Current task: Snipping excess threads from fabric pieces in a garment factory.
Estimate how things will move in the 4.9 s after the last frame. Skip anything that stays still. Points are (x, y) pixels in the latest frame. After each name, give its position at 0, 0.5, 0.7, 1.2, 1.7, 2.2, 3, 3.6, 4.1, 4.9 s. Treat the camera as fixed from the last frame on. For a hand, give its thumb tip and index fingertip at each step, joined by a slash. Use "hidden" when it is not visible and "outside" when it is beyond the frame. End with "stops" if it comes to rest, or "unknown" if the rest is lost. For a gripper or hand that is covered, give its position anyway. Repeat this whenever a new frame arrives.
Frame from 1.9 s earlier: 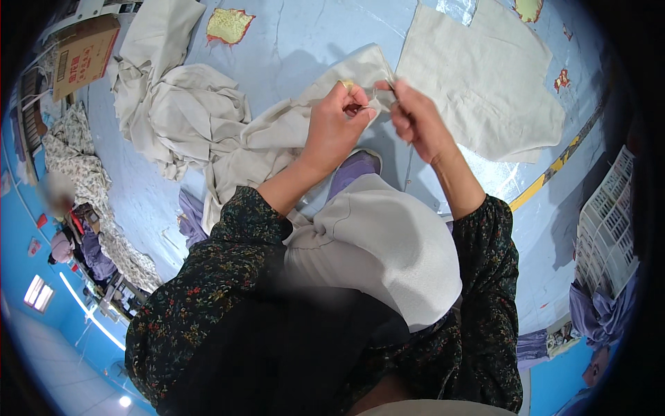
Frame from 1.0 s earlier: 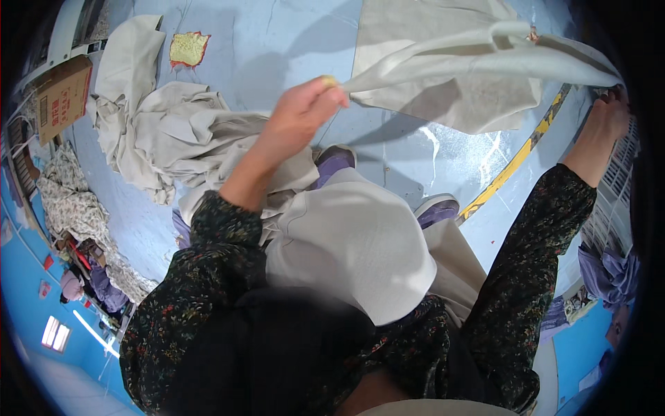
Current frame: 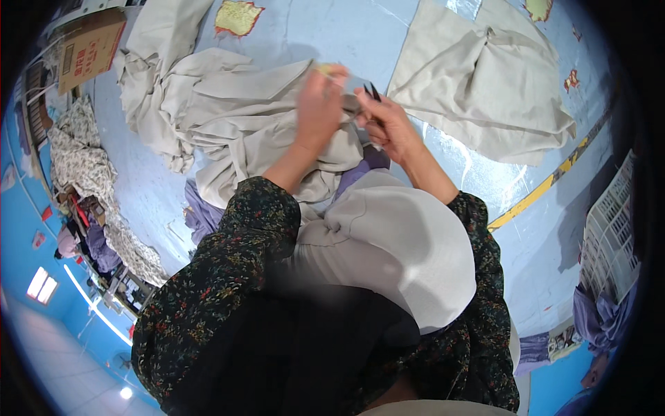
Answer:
black thread snips: (373, 95) (396, 97) (405, 98) (425, 100) (492, 111) (555, 131) (457, 96) (621, 179) (409, 86) (413, 51)
beige fabric piece: (265, 104) (498, 111) (491, 126) (507, 122) (507, 122) hidden hidden hidden hidden hidden
beige fabric piece: hidden (238, 92) (263, 83) (273, 82) (290, 77) (499, 101) (520, 108) hidden hidden hidden
beige fabric piece: hidden hidden hidden hidden hidden (314, 71) (374, 88) (539, 80) (513, 79) (513, 79)
beige fabric piece: hidden hidden hidden hidden hidden hidden hidden (263, 49) (327, 47) (354, 60)
left hand: (338, 82)/(340, 76) (336, 100)/(330, 77) (356, 102)/(342, 98) (358, 87)/(341, 92) (378, 83)/(366, 68) (369, 98)/(370, 88) (346, 95)/(351, 86) (358, 83)/(355, 75) (383, 87)/(363, 87) (269, 103)/(256, 82)

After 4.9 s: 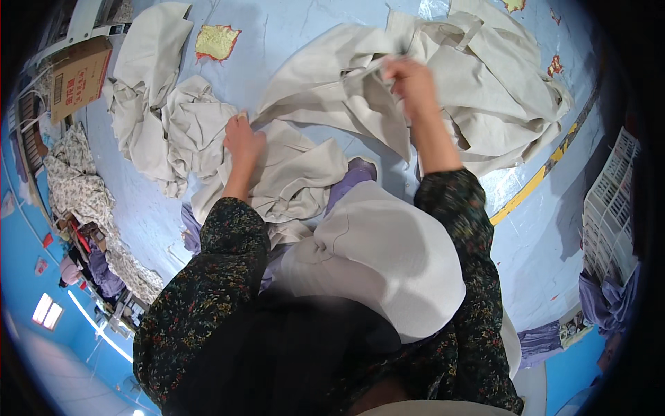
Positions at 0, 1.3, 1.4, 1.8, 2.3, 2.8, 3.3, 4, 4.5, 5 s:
black thread snips: (391, 62) (413, 106) (418, 98) (420, 94) (422, 88) (424, 83) (391, 93) hidden (382, 101) (378, 76)
beige fabric piece: (332, 78) (496, 90) (496, 90) hidden hidden hidden hidden hidden hidden hidden
beige fabric piece: (203, 125) (273, 93) (268, 93) (385, 80) (480, 104) (488, 99) (488, 99) hidden hidden hidden
beige fabric piece: hidden hidden hidden hidden (257, 88) (254, 94) (255, 95) (497, 71) (469, 56) (469, 56)
beige fabric piece: hidden hidden hidden hidden hidden hidden hidden (269, 59) (266, 75) (237, 90)
left hand: (256, 125)/(242, 105) (364, 97)/(359, 101) (362, 97)/(359, 100) (330, 88)/(319, 67) (343, 110)/(336, 106) (330, 103)/(333, 89) (329, 107)/(331, 90) (349, 104)/(346, 107) (356, 98)/(351, 104) (342, 88)/(340, 84)
right hand: (393, 61)/(394, 67) (420, 93)/(413, 118) (425, 86)/(413, 108) (523, 76)/(509, 70) (595, 124)/(586, 117) (431, 75)/(417, 86) (392, 80)/(381, 102) unknown

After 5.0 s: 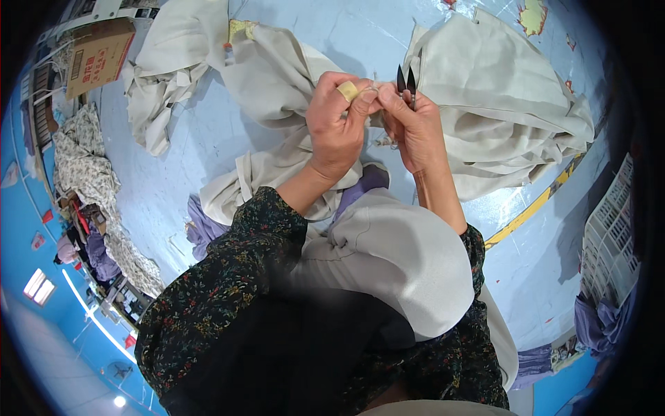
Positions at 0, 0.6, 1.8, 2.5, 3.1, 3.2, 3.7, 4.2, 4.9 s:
black thread snips: (406, 86) hidden (414, 63) (416, 78) (418, 89) (426, 84) (416, 109) (437, 103) (465, 95)
beige fabric piece: (275, 81) (503, 87) (494, 81) hidden hidden hidden hidden hidden hidden
beige fabric piece: hidden (298, 84) (356, 102) (522, 128) (511, 108) (511, 108) (511, 108) hidden hidden
beige fabric piece: hidden hidden hidden (423, 123) (403, 113) (402, 112) (380, 101) (554, 88) (519, 76)
left hand: (372, 94)/(370, 90) (377, 73)/(372, 72) (353, 87)/(356, 68) (398, 91)/(394, 86) (391, 87)/(382, 89) (386, 88)/(377, 89) (319, 96)/(318, 84) (438, 78)/(436, 67) (434, 107)/(430, 104)

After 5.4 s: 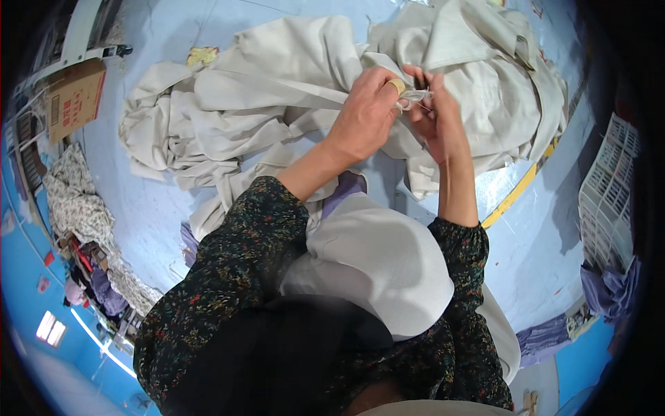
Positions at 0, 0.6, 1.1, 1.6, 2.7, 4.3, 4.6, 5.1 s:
black thread snips: (427, 89) hidden (382, 110) (372, 110) hidden hidden (400, 101) (392, 83)
beige fabric piece: (286, 96) (513, 93) (490, 103) (490, 103) hidden hidden hidden hidden
beige fabric piece: hidden (219, 106) (230, 108) (224, 113) (509, 122) hidden hidden hidden
beige fabric piece: hidden hidden hidden hidden (251, 95) (501, 95) stops
left hand: (398, 107)/(401, 95) (342, 99)/(332, 92) (329, 105)/(313, 110) (327, 107)/(312, 113) (343, 118)/(334, 110) (345, 109)/(333, 105) (349, 112)/(337, 106) (361, 121)/(351, 104)

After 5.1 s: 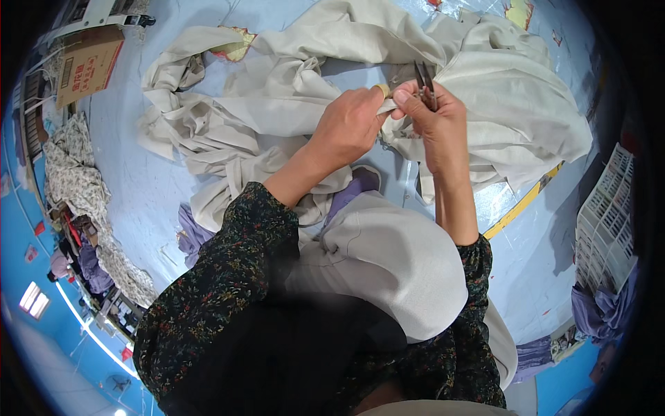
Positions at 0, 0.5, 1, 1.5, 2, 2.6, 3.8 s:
black thread snips: (426, 86) (432, 97) (438, 107) hidden hidden (445, 122) hidden
beige fabric piece: (281, 112) (532, 118) (522, 111) hidden hidden hidden hidden
beige fabric piece: hidden (295, 82) (293, 84) (422, 78) (543, 105) (527, 96) hidden
beige fabric piece: hidden hidden hidden hidden (300, 84) (294, 78) (536, 82)
left hand: (390, 119)/(383, 102) (393, 107)/(380, 104) (393, 106)/(374, 111) (370, 72)/(371, 45) (409, 119)/(409, 100) (398, 113)/(389, 103) (392, 107)/(381, 98)

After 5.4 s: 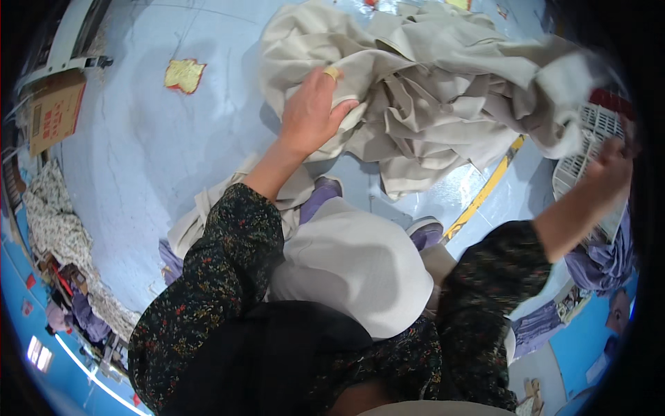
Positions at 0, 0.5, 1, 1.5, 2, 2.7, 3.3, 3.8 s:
black thread snips: hidden (436, 86) (439, 70) (435, 83) (431, 96) (348, 110) hidden hidden
beige fabric piece: (306, 57) (312, 50) (323, 63) (563, 75) (503, 62) (503, 62) hidden hidden
beige fabric piece: hidden hidden hidden (299, 92) (302, 87) (312, 109) (529, 34) hidden
bunch of beige fabric: (244, 198) (244, 198) (244, 198) (244, 198) (244, 198) (253, 218) (281, 131) (376, 98)
left hand: (354, 109)/(350, 76) (336, 89)/(339, 84) (360, 118)/(359, 100) (387, 103)/(379, 104) (377, 106)/(356, 113) (244, 203)/(237, 195) (257, 3)/(273, 7) (353, 58)/(354, 37)

